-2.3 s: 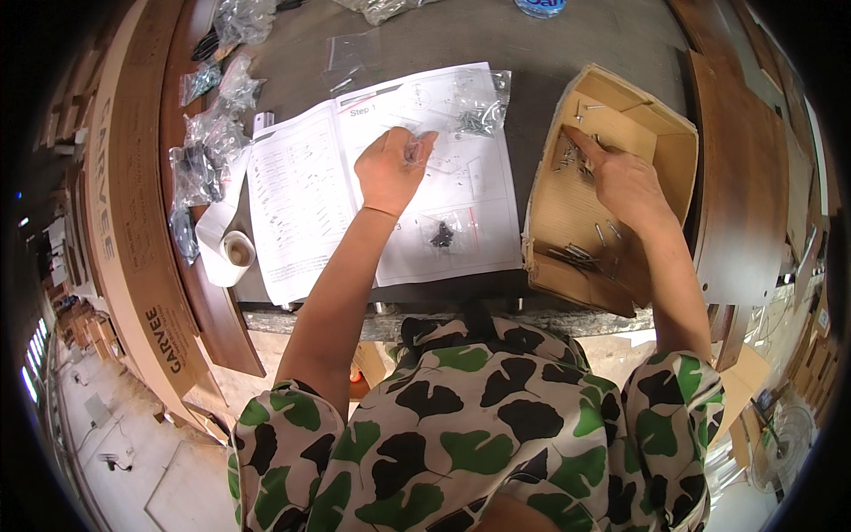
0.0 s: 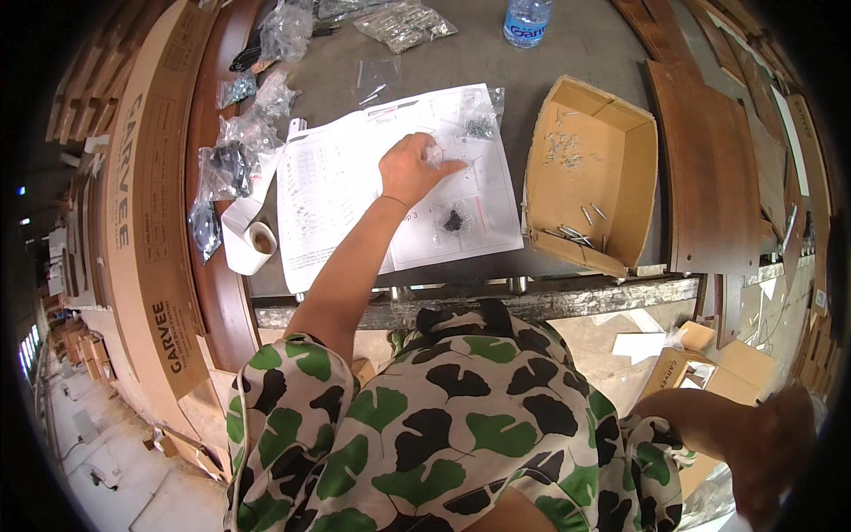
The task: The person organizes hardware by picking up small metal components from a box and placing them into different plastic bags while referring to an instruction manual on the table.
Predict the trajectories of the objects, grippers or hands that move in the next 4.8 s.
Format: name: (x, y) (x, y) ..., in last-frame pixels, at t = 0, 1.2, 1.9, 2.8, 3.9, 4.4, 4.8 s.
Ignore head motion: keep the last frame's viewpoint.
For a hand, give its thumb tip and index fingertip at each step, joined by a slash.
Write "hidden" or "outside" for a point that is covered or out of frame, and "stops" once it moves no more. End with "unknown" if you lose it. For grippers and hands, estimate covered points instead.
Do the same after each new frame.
clear plastic bag of silver screws: (481, 116) (481, 116) (485, 115) (498, 131) (501, 143) (520, 139) (535, 172)
small clear zip bag with red strip: (433, 156) (412, 176) stops
left hand: (456, 167)/(430, 150) (478, 140)/(452, 129) (485, 137)/(467, 129) (489, 147)/(480, 131) (493, 176)/(494, 126) (498, 152)/(515, 142) (514, 163)/(528, 149)

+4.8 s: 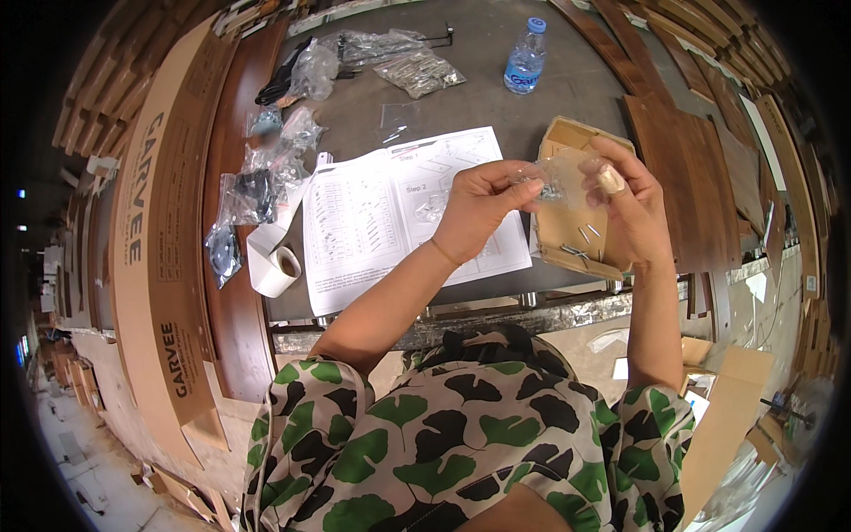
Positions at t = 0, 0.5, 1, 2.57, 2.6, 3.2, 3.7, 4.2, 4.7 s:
clear plastic bag of silver screws: (555, 181) (584, 172) (593, 163) (580, 170) (580, 170) (572, 181) (567, 173) (565, 177) (560, 180)
left hand: (533, 182)/(541, 172) (544, 150)/(557, 156) (575, 210)/(573, 142) (540, 162)/(553, 160) (541, 164)/(553, 163) (562, 193)/(565, 189) (549, 190)/(556, 173) stops
right hand: (600, 171)/(589, 150) (622, 147)/(604, 139) (638, 162)/(626, 145) (620, 180)/(610, 181) (620, 180)/(610, 181) (602, 200)/(596, 180) (603, 200)/(594, 178) (598, 210)/(597, 172) (602, 199)/(592, 188)

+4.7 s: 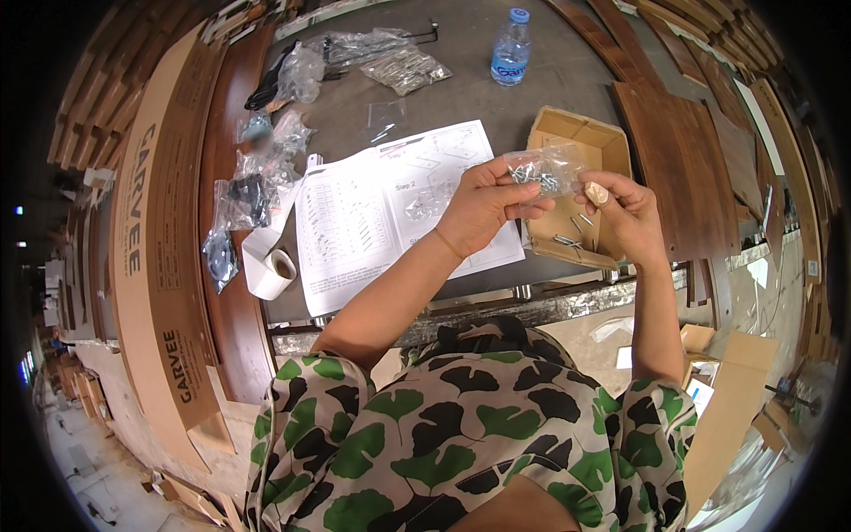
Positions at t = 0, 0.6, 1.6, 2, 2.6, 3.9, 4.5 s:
clear plastic bag of silver screws: (545, 172) (394, 199) (373, 139) stops
left hand: (533, 187)/(539, 160) (396, 204)/(393, 197) (363, 215)/(357, 201) (362, 216)/(354, 201) unknown
right hand: (588, 190)/(578, 179) (616, 223)/(610, 215) (580, 178)/(576, 177) (598, 171)/(586, 163) (584, 180)/(579, 173) (571, 181)/(571, 172) (568, 190)/(570, 169)

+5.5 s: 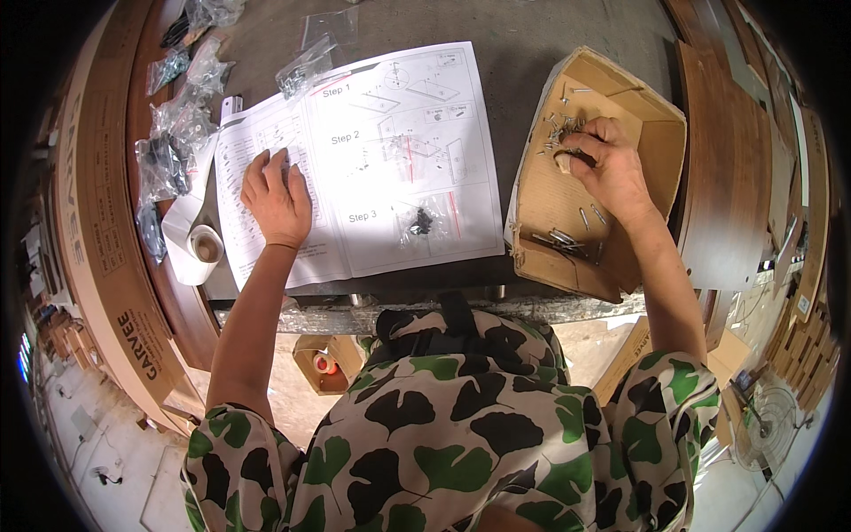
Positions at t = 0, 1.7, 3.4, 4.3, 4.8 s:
right hand: (574, 161)/(569, 142) (595, 135)/(594, 124) (591, 140)/(575, 119) (589, 142)/(569, 118) (586, 145)/(566, 123)

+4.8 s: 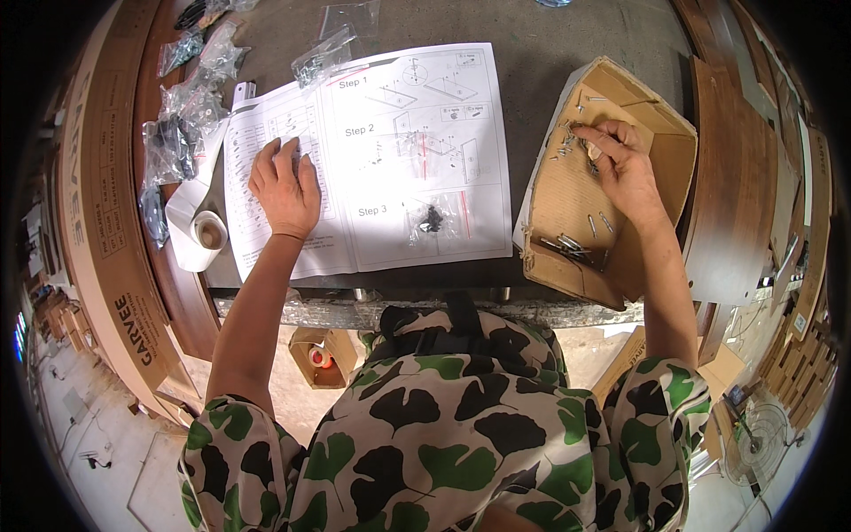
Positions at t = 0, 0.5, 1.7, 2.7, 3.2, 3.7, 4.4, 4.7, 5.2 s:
small clear zip bag with red strip: (412, 154) (412, 154) (412, 154) (412, 154) (414, 148) (419, 163) (442, 223) (470, 249) (476, 259)
right hand: (597, 153)/(580, 131) (599, 158)/(580, 136) (594, 153)/(579, 139) (587, 276)/(588, 261) (474, 199)/(471, 180) (438, 148)/(438, 143) (448, 210)/(459, 215) (475, 244)/(490, 246) (485, 249)/(501, 245)

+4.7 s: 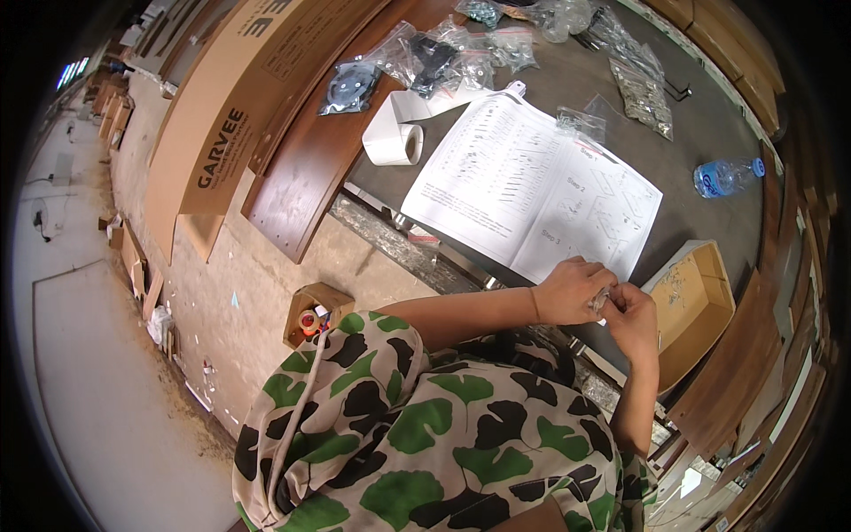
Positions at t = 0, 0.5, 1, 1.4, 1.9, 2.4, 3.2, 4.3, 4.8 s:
small clear zip bag with red strip: (601, 299) (600, 307) (599, 307) (593, 279) (581, 269) (575, 269) (594, 282) (676, 292) (682, 296)
pinch of small silver screws: hidden hidden hidden (670, 299) (661, 277) (667, 277) (662, 270) (697, 305) (700, 306)
left hand: (599, 314)/(610, 286) (597, 322)/(606, 299) (597, 308)/(599, 299) (611, 299)/(603, 284) (601, 286)/(591, 272) (595, 285)/(584, 271) (612, 298)/(604, 287) (681, 312)/(675, 293) (683, 314)/(680, 303)
right hand: (601, 299)/(607, 306) (608, 305)/(617, 308) (599, 311)/(615, 305) (668, 304)/(682, 299) (660, 282)/(668, 272) (666, 282)/(678, 270) (658, 277)/(668, 262) (706, 307)/(701, 298) (710, 307)/(700, 299)

